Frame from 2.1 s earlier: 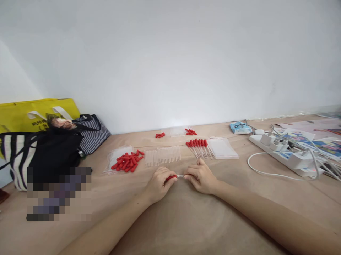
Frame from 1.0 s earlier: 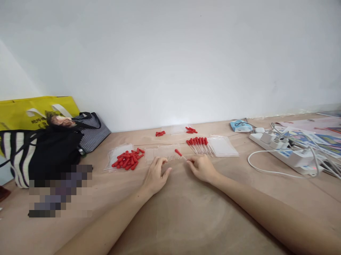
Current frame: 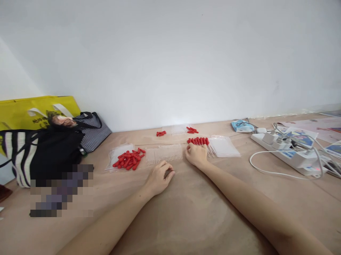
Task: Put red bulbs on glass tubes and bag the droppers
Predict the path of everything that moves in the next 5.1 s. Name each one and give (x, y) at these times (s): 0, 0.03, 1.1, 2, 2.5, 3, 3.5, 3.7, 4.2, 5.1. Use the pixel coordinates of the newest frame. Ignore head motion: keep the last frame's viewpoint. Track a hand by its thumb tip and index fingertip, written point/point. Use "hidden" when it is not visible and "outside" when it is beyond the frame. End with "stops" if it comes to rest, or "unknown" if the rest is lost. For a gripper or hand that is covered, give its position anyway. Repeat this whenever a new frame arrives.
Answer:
red rubber bulb: hidden hidden (134, 158) (173, 170) (174, 167) (175, 172) (175, 178) (175, 178) (179, 157) (186, 142)
clear glass tube: hidden hidden (179, 149) (184, 166) (183, 167) (183, 172) (183, 176) (183, 177) (186, 162) hidden
left hand: (173, 172)/(173, 174) (173, 172)/(173, 174) (137, 163)/(140, 162) (176, 171)/(176, 171) (176, 169)/(178, 170) (177, 174)/(178, 177) (180, 179)/(180, 182) (180, 179)/(180, 183) (173, 171)/(173, 164) (173, 173)/(174, 174)
right hand: (189, 150)/(189, 150) (188, 150)/(188, 151) (181, 150)/(184, 152) (193, 169)/(187, 170) (190, 171)/(187, 171) (191, 174)/(188, 176) (190, 175)/(187, 178) (189, 176)/(187, 180) (190, 166)/(188, 165) (185, 149)/(185, 149)

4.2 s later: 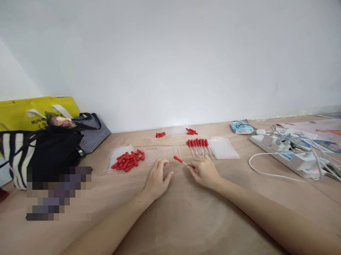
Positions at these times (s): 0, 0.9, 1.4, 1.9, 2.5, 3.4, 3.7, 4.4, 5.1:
red rubber bulb: (178, 159) (185, 144) stops
clear glass tube: (185, 164) hidden hidden hidden (187, 152) stops
red rubber bulb: hidden hidden (138, 155) (142, 154) (169, 175) (170, 173) (170, 177) (170, 183) (171, 181)
clear glass tube: hidden hidden (178, 150) (178, 149) (186, 161) (178, 173) (178, 178) stops
left hand: (171, 173)/(172, 166) (172, 175)/(172, 176) (141, 154)/(137, 156) (143, 154)/(140, 157) (169, 177)/(173, 173) (172, 175)/(174, 177) (172, 178)/(173, 183) (174, 183)/(175, 187) (175, 183)/(176, 183)
right hand: (189, 168)/(187, 167) (184, 150)/(184, 151) (180, 152)/(183, 154) (179, 152)/(182, 153) (195, 167)/(189, 166) (187, 177)/(184, 178) (185, 181)/(183, 183) (184, 180)/(184, 185) (184, 180)/(182, 180)

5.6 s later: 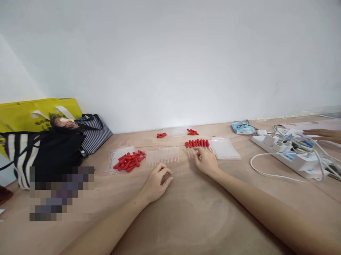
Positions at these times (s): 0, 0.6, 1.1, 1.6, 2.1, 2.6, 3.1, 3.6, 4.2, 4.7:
red rubber bulb: hidden hidden hidden (133, 160) (146, 161) (170, 174) (171, 172) (172, 180) (173, 182) (179, 157)
clear glass tube: hidden hidden (177, 154) (177, 151) (176, 147) (185, 167) (179, 171) (180, 178) (179, 180) (186, 162)
left hand: (171, 177)/(171, 176) (171, 178)/(172, 179) (171, 177)/(171, 179) (139, 159)/(133, 163) (150, 163)/(149, 164) (172, 173)/(175, 173) (173, 173)/(175, 174) (175, 179)/(176, 183) (176, 182)/(177, 185) (166, 173)/(163, 168)
right hand: (195, 155)/(193, 152) (189, 151)/(188, 151) (179, 152)/(183, 154) (177, 153)/(180, 154) (178, 150)/(179, 151) (192, 172)/(186, 170) (187, 176)/(181, 175) (188, 178)/(181, 179) (184, 179)/(182, 182) (191, 167)/(187, 164)

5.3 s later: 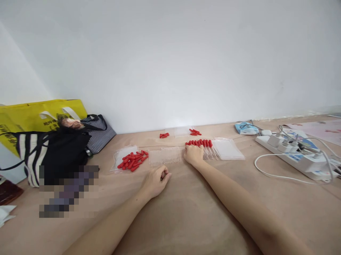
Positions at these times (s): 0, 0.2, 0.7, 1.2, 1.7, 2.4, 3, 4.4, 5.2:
red rubber bulb: hidden hidden (141, 159) (144, 156) (175, 176) (174, 176) (174, 184) (187, 144) (187, 144)
clear glass tube: hidden hidden (178, 155) (178, 149) (189, 166) (182, 177) (182, 181) (190, 149) (190, 151)
left hand: (169, 175)/(167, 177) (164, 169)/(162, 171) (144, 158)/(143, 158) (147, 157)/(147, 157) (177, 177)/(179, 178) (177, 176)/(178, 179) (179, 183)/(178, 186) unknown
right hand: (188, 152)/(187, 151) (188, 152)/(187, 152) (179, 153)/(182, 155) (180, 150)/(182, 153) (199, 171)/(191, 170) (190, 180)/(186, 179) (189, 181)/(186, 184) (190, 150)/(192, 147) (180, 151)/(182, 153)

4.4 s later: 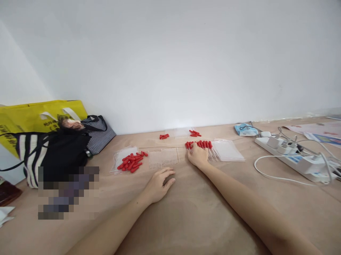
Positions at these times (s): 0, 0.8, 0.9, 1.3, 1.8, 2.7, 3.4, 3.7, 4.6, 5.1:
red rubber bulb: (145, 154) (145, 154) (145, 154) (146, 154) (168, 177) (174, 172) (172, 175) (174, 179) stops
clear glass tube: hidden (177, 149) (181, 151) (198, 166) (195, 168) (184, 172) (181, 174) (183, 178) stops
right hand: (191, 151)/(192, 148) (180, 152)/(182, 154) (184, 154)/(186, 155) (205, 169)/(205, 172) (203, 171)/(199, 171) (191, 175)/(189, 175) (190, 179)/(187, 180) stops

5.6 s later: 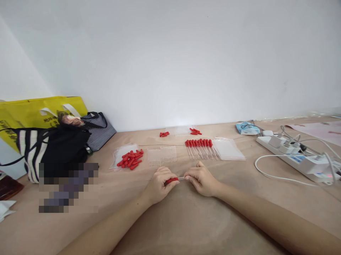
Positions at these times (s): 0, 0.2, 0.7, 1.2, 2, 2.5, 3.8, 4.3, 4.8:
red rubber bulb: (172, 180) (172, 179) (185, 141) (184, 142) stops
clear glass tube: (182, 178) (182, 178) (189, 146) hidden hidden (186, 152) stops
red rubber bulb: hidden hidden hidden hidden (126, 158) (165, 168) (173, 180) (172, 181) (171, 178)
clear glass tube: hidden hidden hidden hidden (174, 149) (184, 157) (180, 179) stops
left hand: (179, 181)/(179, 183) (179, 181)/(180, 182) (172, 175)/(171, 169) (172, 176)/(173, 176) (134, 166)/(133, 163) (163, 169)/(165, 171) (175, 180)/(175, 184) (175, 182)/(175, 186) (175, 179)/(175, 182)
right hand: (187, 177)/(184, 181) (186, 177)/(184, 180) (190, 148)/(189, 145) (185, 150)/(185, 149) (175, 151)/(177, 153) (193, 163)/(188, 162) (189, 178)/(186, 182) (186, 179)/(184, 182) (186, 178)/(184, 179)

